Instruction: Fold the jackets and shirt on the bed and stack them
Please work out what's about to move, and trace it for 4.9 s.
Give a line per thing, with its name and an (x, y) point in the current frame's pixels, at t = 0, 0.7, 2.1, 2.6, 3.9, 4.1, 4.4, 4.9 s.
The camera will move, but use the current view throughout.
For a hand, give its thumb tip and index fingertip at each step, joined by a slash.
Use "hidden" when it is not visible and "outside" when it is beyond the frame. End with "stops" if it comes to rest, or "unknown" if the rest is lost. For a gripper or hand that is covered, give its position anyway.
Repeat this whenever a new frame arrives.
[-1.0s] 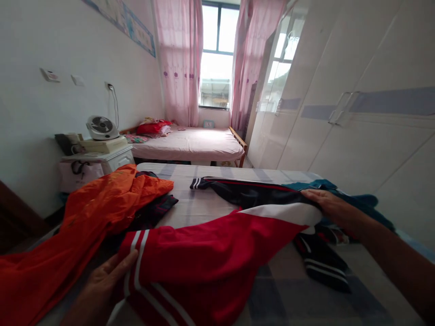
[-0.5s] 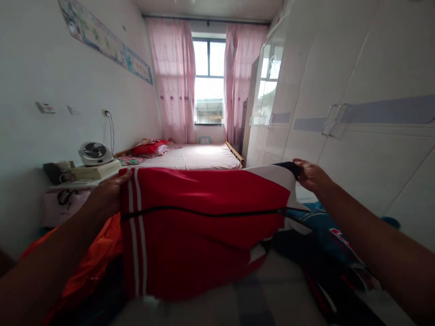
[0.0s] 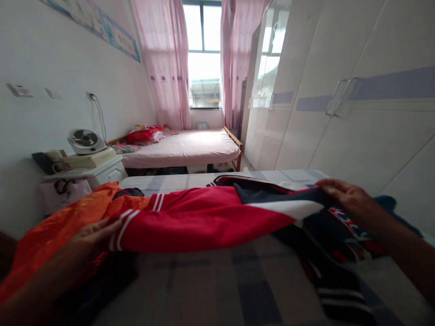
red, navy and white jacket: (221, 217) (226, 260) (228, 252) (231, 233) (225, 255) stops
left hand: (127, 214)/(131, 214) (118, 290)/(123, 273) (145, 223)/(147, 214) (222, 188)/(224, 178) (151, 245)/(157, 237) (131, 276)/(147, 263) (127, 291)/(146, 274) (159, 272)/(170, 249)
right hand: (321, 186)/(316, 185) (323, 235)/(312, 225) (270, 249)/(267, 252) (272, 249)/(269, 256) (295, 234)/(296, 236) (303, 247)/(308, 249) (304, 257)/(309, 262) (292, 254)/(281, 233)

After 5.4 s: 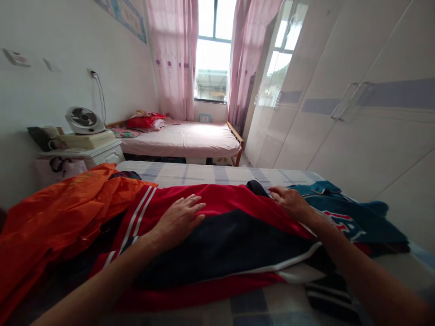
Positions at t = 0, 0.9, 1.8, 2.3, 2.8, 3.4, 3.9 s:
red, navy and white jacket: (217, 240) (220, 231) (221, 226) (217, 230) (217, 231) (218, 243) (217, 245)
left hand: (202, 217)/(206, 207) (215, 220)/(218, 209) (214, 221)/(218, 210) (213, 217)/(217, 206) (174, 193)/(171, 191) (156, 219)/(172, 214) unknown
right hand: (272, 194)/(266, 192) (259, 192)/(258, 192) (283, 153)/(278, 150) (258, 158)/(254, 157) (268, 159)/(263, 153) (300, 196)/(299, 193) (288, 209)/(280, 203)

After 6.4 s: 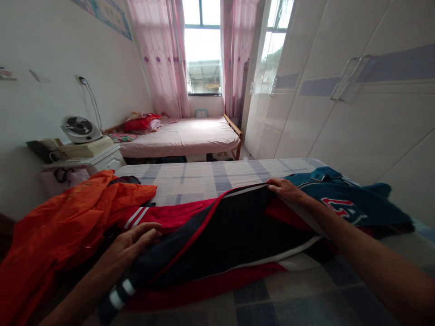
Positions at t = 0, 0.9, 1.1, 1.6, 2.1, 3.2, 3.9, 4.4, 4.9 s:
red, navy and white jacket: (221, 243) (221, 241) (222, 239) (220, 240) (218, 237) (217, 239) (217, 247) (209, 240) (208, 239)
left hand: (157, 228)/(163, 229) (144, 248)/(148, 235) (156, 277)/(155, 255) (156, 306)/(169, 261) unknown
right hand: (270, 188)/(264, 188) (266, 187)/(262, 186) (264, 191)/(262, 192) (265, 179)/(262, 182) (268, 174)/(265, 174) (230, 217)/(229, 204) (337, 237)/(341, 229) unknown

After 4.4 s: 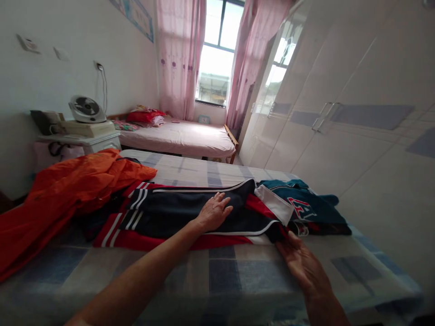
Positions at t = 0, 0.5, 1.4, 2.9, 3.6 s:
red, navy and white jacket: (197, 215) (195, 214) (157, 220) (208, 220) (206, 221)
left hand: (231, 208)/(230, 200) (230, 207)/(228, 201) (110, 265)/(122, 251) (196, 213)/(198, 198) (184, 204)/(184, 194)

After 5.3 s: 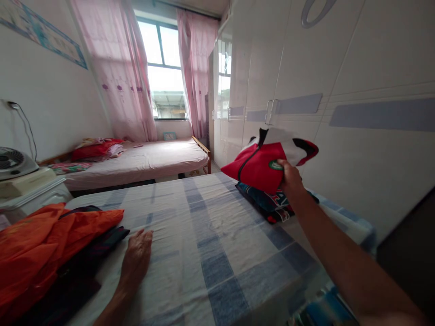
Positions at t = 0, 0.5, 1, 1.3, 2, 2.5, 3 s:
orange jacket: (44, 244) (44, 244) (44, 244) (44, 244) (44, 244) (4, 240) (184, 249)
left hand: (150, 235)/(154, 233) (151, 236)/(154, 235) (152, 235)/(158, 235) (150, 235)/(157, 235) outside outside (131, 193)/(142, 185)

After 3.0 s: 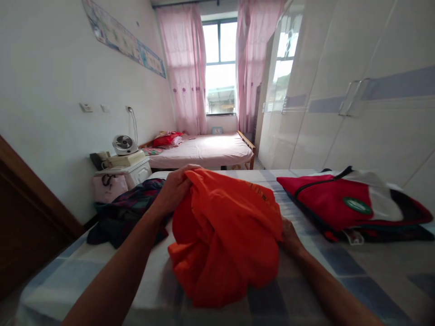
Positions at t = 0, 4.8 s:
right hand: (268, 221)/(265, 218) (307, 217)/(304, 215)

